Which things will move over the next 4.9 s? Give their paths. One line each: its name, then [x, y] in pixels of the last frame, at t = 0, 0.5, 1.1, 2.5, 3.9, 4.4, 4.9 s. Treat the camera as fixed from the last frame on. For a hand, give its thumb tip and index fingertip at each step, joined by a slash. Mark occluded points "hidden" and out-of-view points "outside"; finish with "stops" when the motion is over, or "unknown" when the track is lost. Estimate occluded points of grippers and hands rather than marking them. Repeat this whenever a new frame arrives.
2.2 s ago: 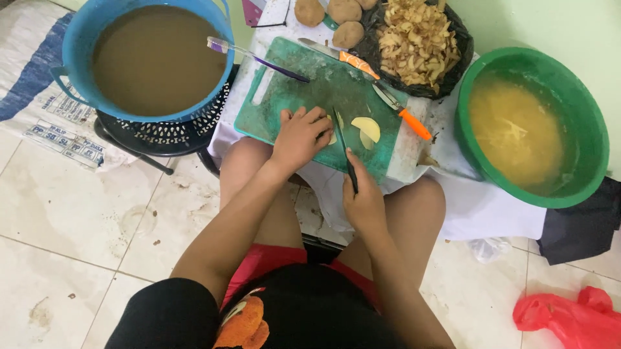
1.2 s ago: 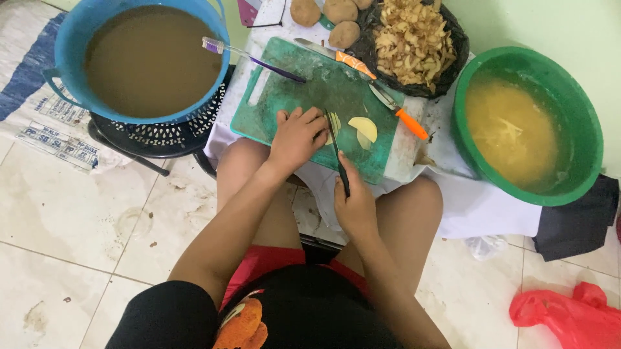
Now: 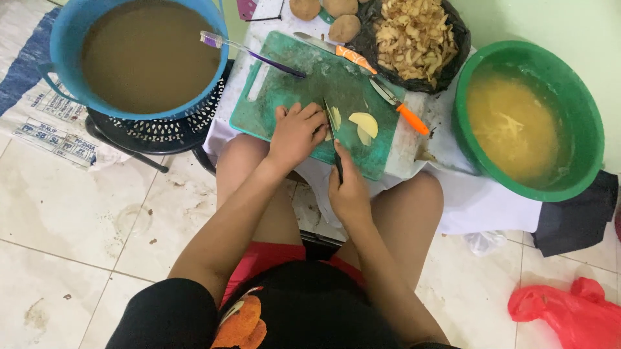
right hand: [335, 169]/[337, 142] [342, 171]/[341, 146] [339, 181]/[341, 153] [335, 165]/[338, 140] [340, 177]/[341, 151] stops

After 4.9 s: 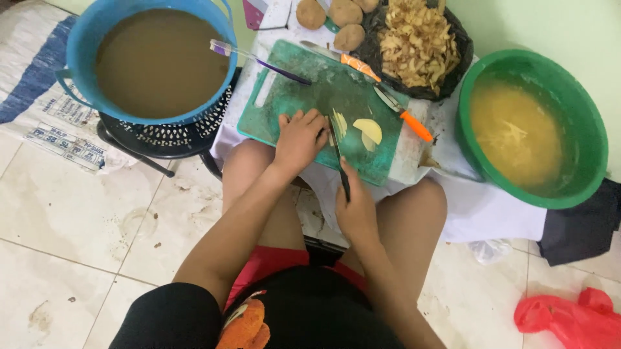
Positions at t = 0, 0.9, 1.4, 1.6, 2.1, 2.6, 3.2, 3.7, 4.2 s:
black-handled kitchen knife: [340, 160] [336, 151] [347, 155] [341, 157] [338, 156] [338, 156] [338, 157] [362, 155] [383, 169]
right hand: [343, 185]/[343, 160] [338, 175]/[339, 150] [352, 176]/[352, 151] [344, 181]/[344, 155] [341, 180]/[341, 153] [342, 180]/[342, 152] [341, 180]/[341, 156] [364, 181]/[368, 156] [396, 179]/[391, 164]

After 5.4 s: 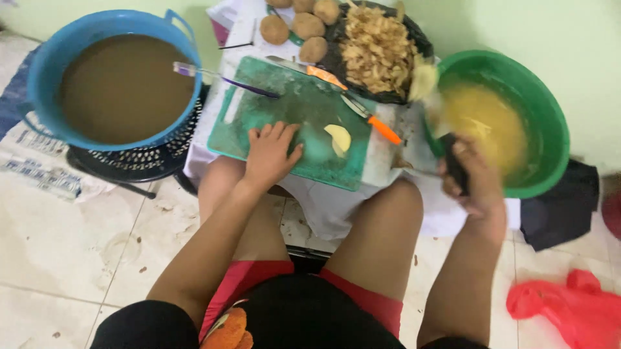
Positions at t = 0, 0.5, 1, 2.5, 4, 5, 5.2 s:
black-handled kitchen knife: [443, 133] [536, 156] [475, 162] [376, 144] [323, 172] [317, 166] [317, 170]
left hand: [300, 144]/[296, 127] [301, 145]/[298, 127] [300, 145]/[296, 131] [345, 148]/[339, 126] [307, 145]/[303, 151] stops
right hand: [462, 146]/[458, 132] [535, 168]/[546, 160] [484, 172]/[484, 166] [384, 166]/[388, 160] [331, 193]/[327, 171] [322, 187]/[320, 164] [322, 193]/[320, 167]

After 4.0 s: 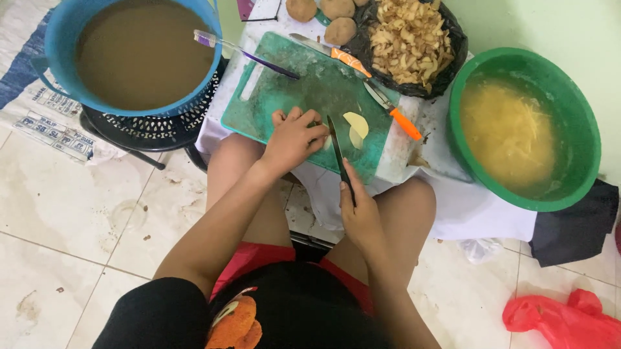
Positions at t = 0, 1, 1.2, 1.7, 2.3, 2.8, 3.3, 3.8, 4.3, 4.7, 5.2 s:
right hand: [347, 185]/[344, 161] [338, 177]/[338, 153] [339, 184]/[339, 157] [340, 180]/[338, 155] [339, 178]/[337, 152] [336, 173]/[334, 148] [339, 182]/[338, 158] [337, 185]/[335, 159] [338, 180]/[335, 156] [339, 185]/[334, 160] [336, 177]/[332, 153]

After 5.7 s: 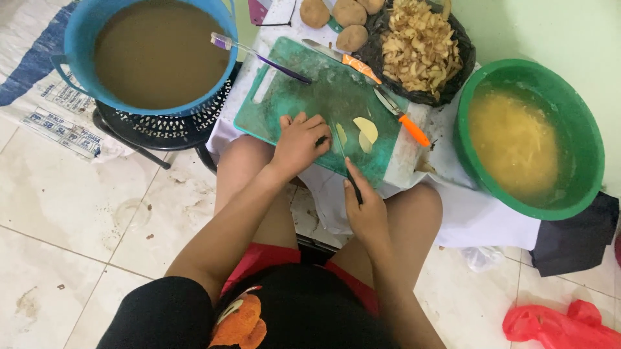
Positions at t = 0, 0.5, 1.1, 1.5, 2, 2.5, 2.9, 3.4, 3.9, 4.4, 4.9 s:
black-handled kitchen knife: [346, 163] [342, 161] [343, 162] [341, 159] [341, 158] [346, 167] [342, 153] [348, 158] [340, 155] [354, 159] [358, 169]
left hand: [330, 137]/[325, 139] [329, 136]/[326, 137] [329, 136]/[323, 136] [327, 137]/[323, 137] [327, 137]/[322, 136] [328, 138]/[322, 138] [327, 136]/[322, 137] [326, 131]/[322, 136] [332, 134]/[324, 138] [328, 132]/[321, 143] [337, 150]/[338, 136]
right hand: [350, 179]/[347, 155] [346, 178]/[343, 154] [349, 179]/[344, 155] [346, 178]/[342, 155] [345, 179]/[342, 155] [351, 185]/[347, 161] [349, 173]/[345, 151] [352, 175]/[349, 151] [346, 174]/[342, 150] [362, 180]/[359, 160] [365, 190]/[366, 173]

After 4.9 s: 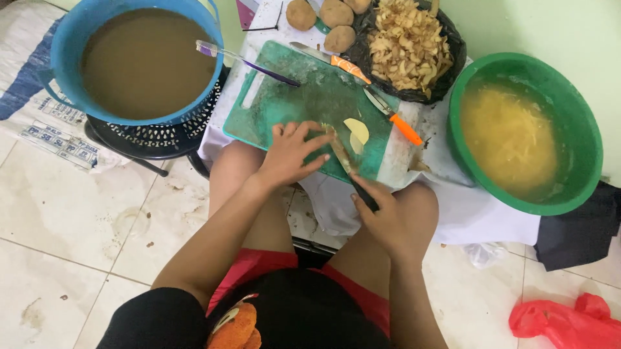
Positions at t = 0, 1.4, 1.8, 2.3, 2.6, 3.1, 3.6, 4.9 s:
black-handled kitchen knife: [351, 173] [377, 182] [375, 175] [363, 176] [387, 172] [514, 151] [513, 151] [342, 166]
peeled potato slice: [330, 133] [332, 136] [332, 136] [331, 135] [357, 122] hidden hidden hidden
left hand: [330, 154]/[331, 140] [329, 151]/[325, 140] [327, 151]/[323, 139] [327, 150]/[325, 137] [328, 150]/[324, 123] [360, 148]/[354, 115] [367, 122]/[357, 126] [326, 140]/[323, 138]
right hand: [359, 194]/[360, 177] [392, 198]/[383, 178] [391, 188]/[384, 172] [376, 187]/[370, 175] [403, 184]/[397, 171] [518, 177]/[525, 150] [509, 185]/[524, 157] [347, 188]/[346, 165]

